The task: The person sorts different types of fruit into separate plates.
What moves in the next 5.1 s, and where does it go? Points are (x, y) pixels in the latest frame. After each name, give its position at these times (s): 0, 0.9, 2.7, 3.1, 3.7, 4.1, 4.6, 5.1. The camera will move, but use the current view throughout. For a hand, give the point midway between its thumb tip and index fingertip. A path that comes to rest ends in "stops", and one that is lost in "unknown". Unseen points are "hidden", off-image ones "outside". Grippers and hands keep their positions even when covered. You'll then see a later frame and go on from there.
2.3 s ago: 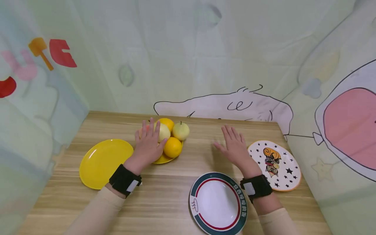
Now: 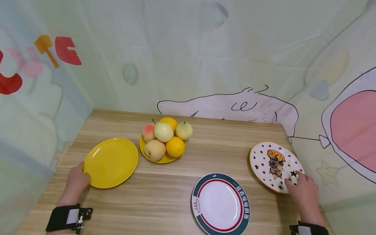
large yellow plate: (112, 164) (129, 189) (155, 197) stops
white star-patterned plate: (277, 168) (277, 168) hidden (269, 163) (240, 149) (229, 146) (219, 146) (217, 146)

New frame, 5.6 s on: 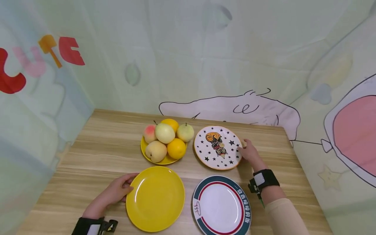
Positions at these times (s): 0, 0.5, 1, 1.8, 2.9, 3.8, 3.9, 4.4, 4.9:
right hand: (246, 144) (246, 181) (243, 193) (245, 187) (224, 140) (165, 122) (162, 122) (160, 128) (162, 130)

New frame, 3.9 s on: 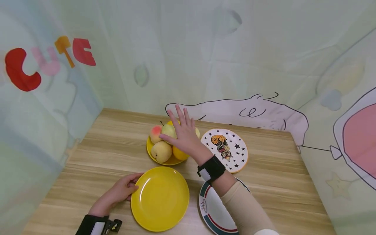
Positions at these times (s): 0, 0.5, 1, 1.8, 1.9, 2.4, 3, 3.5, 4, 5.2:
pale green pear: (170, 134) (170, 134) (170, 133) (168, 132) (167, 133) (159, 145) (155, 162) (154, 182) (155, 187) (161, 189)
right hand: (169, 123) (166, 129) (168, 131) (166, 130) (165, 132) (157, 144) (153, 161) (153, 183) (153, 193) (148, 192)

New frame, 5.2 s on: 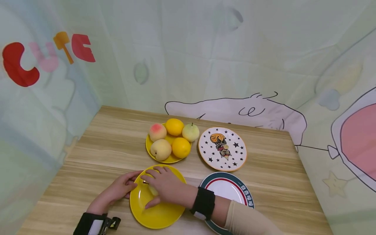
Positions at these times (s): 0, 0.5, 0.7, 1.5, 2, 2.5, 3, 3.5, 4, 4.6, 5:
right hand: (147, 190) (147, 176) (148, 174) (165, 149) (176, 131) (194, 120) (196, 122) (191, 124) (189, 128) (193, 127) (196, 127)

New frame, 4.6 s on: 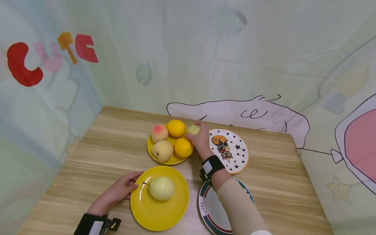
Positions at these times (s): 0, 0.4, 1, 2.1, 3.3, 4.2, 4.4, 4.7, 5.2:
pale green pear: (195, 133) (198, 132) (202, 137) (197, 177) (174, 203) (167, 204) (166, 204) (168, 208) (168, 208)
right hand: (195, 129) (197, 129) (201, 134) (195, 176) (172, 206) (166, 206) (168, 201) (177, 189) (216, 171)

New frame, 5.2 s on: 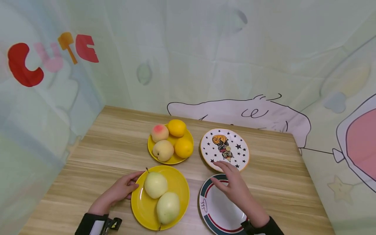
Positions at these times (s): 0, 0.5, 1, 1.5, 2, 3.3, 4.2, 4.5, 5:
left hand: (147, 177) (147, 177) (147, 177) (147, 177) (147, 177) (160, 138) (169, 120) (172, 121) (173, 128)
right hand: (216, 170) (254, 177) (256, 196) (256, 201) stops

